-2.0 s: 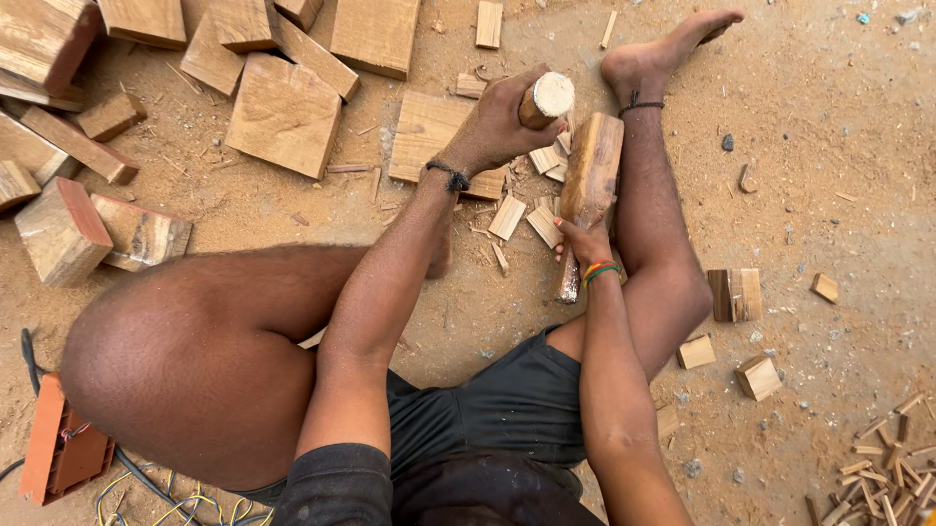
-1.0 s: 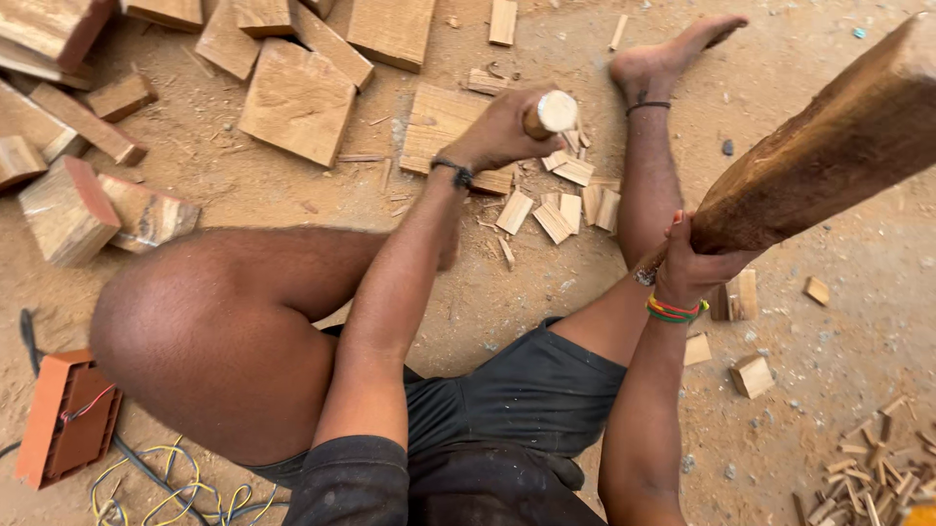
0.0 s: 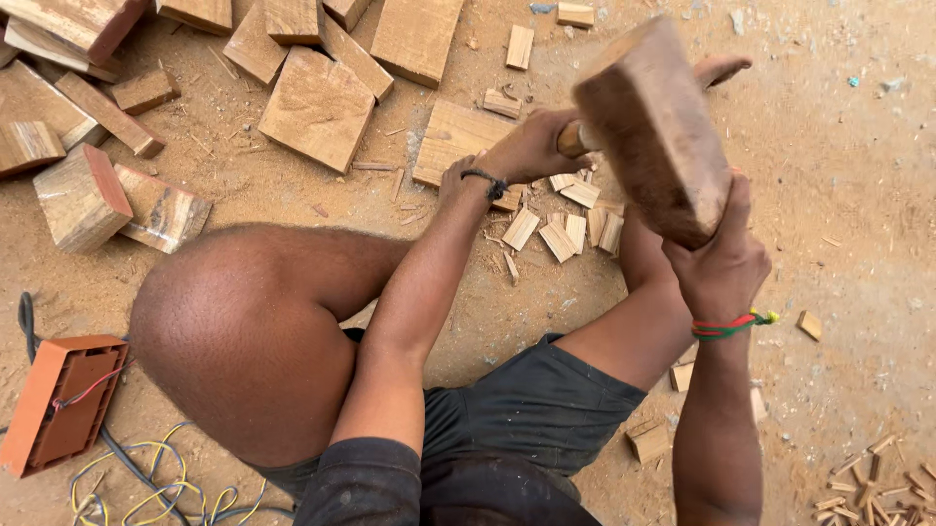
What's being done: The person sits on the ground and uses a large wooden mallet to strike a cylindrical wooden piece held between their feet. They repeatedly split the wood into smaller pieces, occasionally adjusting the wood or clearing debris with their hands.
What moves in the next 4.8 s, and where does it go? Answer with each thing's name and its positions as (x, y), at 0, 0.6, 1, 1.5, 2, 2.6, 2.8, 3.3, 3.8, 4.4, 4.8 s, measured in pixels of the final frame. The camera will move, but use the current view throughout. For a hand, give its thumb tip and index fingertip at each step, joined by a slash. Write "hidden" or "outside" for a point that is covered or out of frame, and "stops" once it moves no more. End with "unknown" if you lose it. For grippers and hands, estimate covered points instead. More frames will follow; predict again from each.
large wooden mallet: (661, 143) (633, 130) (701, 123) (661, 100) (635, 105) (659, 131) (712, 131) (700, 134) (810, 123) (775, 96) (583, 150)
wide chisel with wooden handle: (572, 139) (563, 139) (558, 140) (547, 140) (542, 150) (554, 125) (566, 121) (565, 117) (568, 123) (556, 129) (561, 131)
left hand: (592, 159)/(588, 136) (575, 161)/(578, 133) (573, 166)/(573, 139) (562, 168)/(563, 140) (557, 175)/(558, 144) (573, 151)/(571, 116) (583, 147)/(581, 108) (580, 156)/(580, 125) (583, 147)/(580, 104) (574, 152)/(572, 117) (558, 160)/(556, 142)
right hand: (676, 226)/(749, 164) (657, 212)/(719, 139) (665, 208)/(759, 145) (634, 189)/(714, 132) (617, 197)/(689, 131) (635, 211)/(705, 166) (652, 213)/(738, 174) (644, 212)/(735, 172) (705, 196)/(813, 155) (705, 179)/(803, 123) (629, 217)/(673, 144)

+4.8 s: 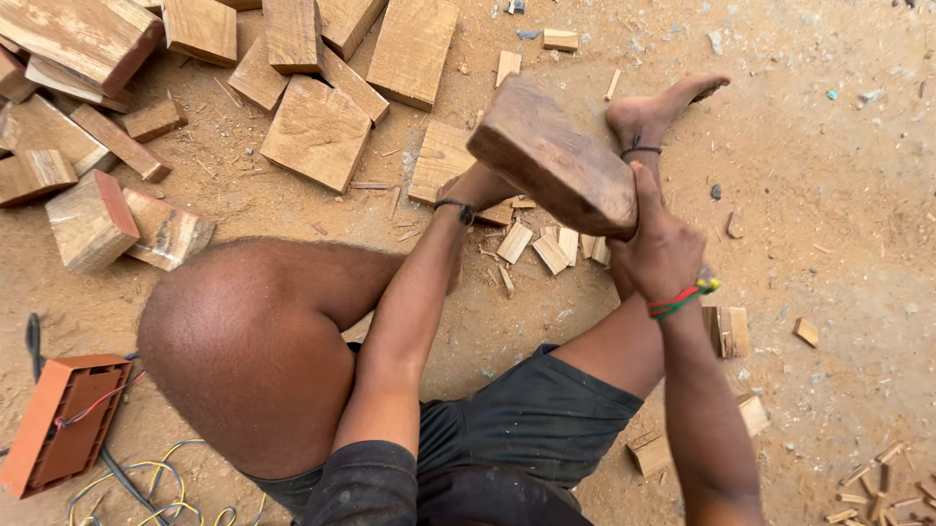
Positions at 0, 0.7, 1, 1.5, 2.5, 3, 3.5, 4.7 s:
large wooden mallet: (559, 161) (787, 154) (780, 150) (767, 140) (605, 167) (607, 146) stops
wide chisel with wooden handle: (548, 149) (556, 151) (520, 110) (540, 138) (503, 112) (500, 98) (503, 113) (500, 110)
left hand: (547, 177)/(545, 160) (571, 169)/(569, 139) (554, 137)/(544, 99) (559, 169)/(555, 135) (537, 126)/(521, 104) (536, 107)/(516, 84) (534, 122)/(515, 98) (528, 120)/(511, 97)
right hand: (614, 228)/(652, 157) (697, 225)/(783, 204) (690, 225)/(782, 202) (686, 210)/(773, 175) (584, 220)/(620, 201) (491, 192)/(493, 167) (489, 185)/(489, 180) (491, 186)/(488, 176)

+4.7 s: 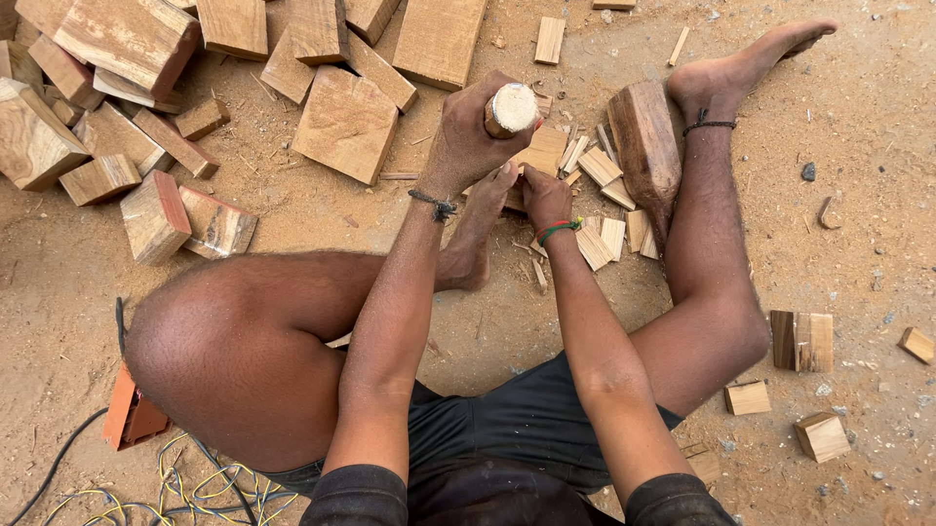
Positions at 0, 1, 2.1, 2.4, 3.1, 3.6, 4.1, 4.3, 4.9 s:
large wooden mallet: (645, 153) (639, 126) (633, 147) (648, 151) (600, 155) (593, 164) (654, 175) (535, 173) (588, 160)
wide chisel with wooden handle: (507, 114) (543, 110) (560, 142) (531, 86) (542, 122) (545, 129) (541, 121) (535, 127) (518, 145)
left hand: (542, 124)/(521, 97) (579, 129)/(559, 100) (583, 164)/(578, 124) (565, 119)/(556, 83) (567, 148)/(561, 113) (571, 154)/(565, 122) (562, 149)/(558, 113) (548, 162)/(548, 132) (544, 167)/(538, 128)
right hand: (525, 178)/(522, 167) (620, 187)/(672, 149) (611, 228)/(651, 219) (627, 220)/(649, 215) (677, 244)/(721, 234) (662, 258)/(704, 251) (667, 253)/(708, 239) (634, 259)/(674, 227) (627, 260)/(668, 249)

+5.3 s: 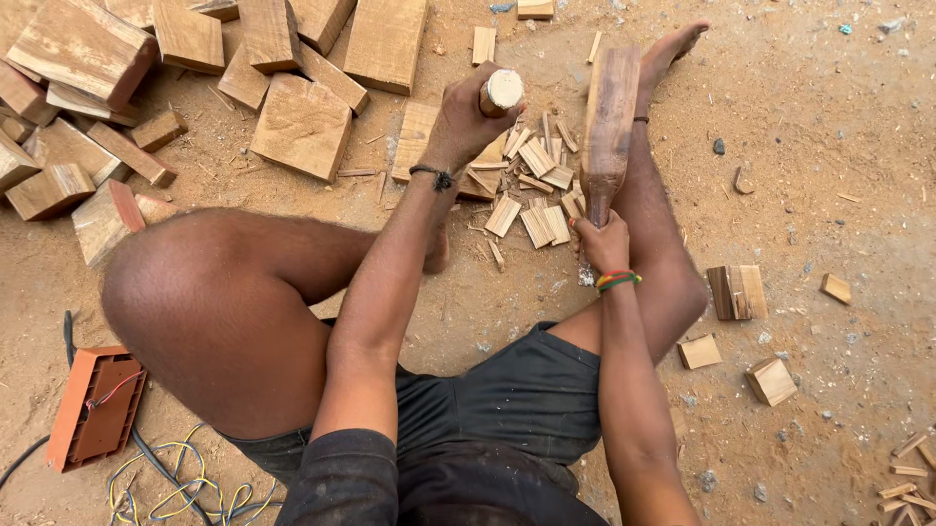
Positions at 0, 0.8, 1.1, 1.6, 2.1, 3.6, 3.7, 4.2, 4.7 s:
large wooden mallet: (607, 134) (611, 93) (574, 53) (590, 51) stops
wide chisel with wooden handle: (497, 95) outside (238, 46) (322, 90) (314, 63) (308, 141) (303, 139) (312, 131) (309, 120)
bunch of thin split wood sticks: hidden hidden hidden hidden hidden (578, 123) (548, 128) (489, 187) hidden
left hand: (523, 107)/(511, 80) (335, 1)/outside (304, 82)/(295, 55) (374, 120)/(371, 108) (372, 112)/(376, 88) (345, 184)/(354, 165) (345, 184)/(354, 164) (356, 171)/(363, 153) (345, 163)/(359, 145)
right hand: (576, 217)/(587, 216) (600, 162)/(631, 135) (597, 109)/(604, 87) (565, 149)/(566, 147) (534, 194)/(543, 190) (552, 121)/(560, 121) (530, 129)/(542, 126) (478, 190)/(488, 179) (492, 214)/(489, 208)

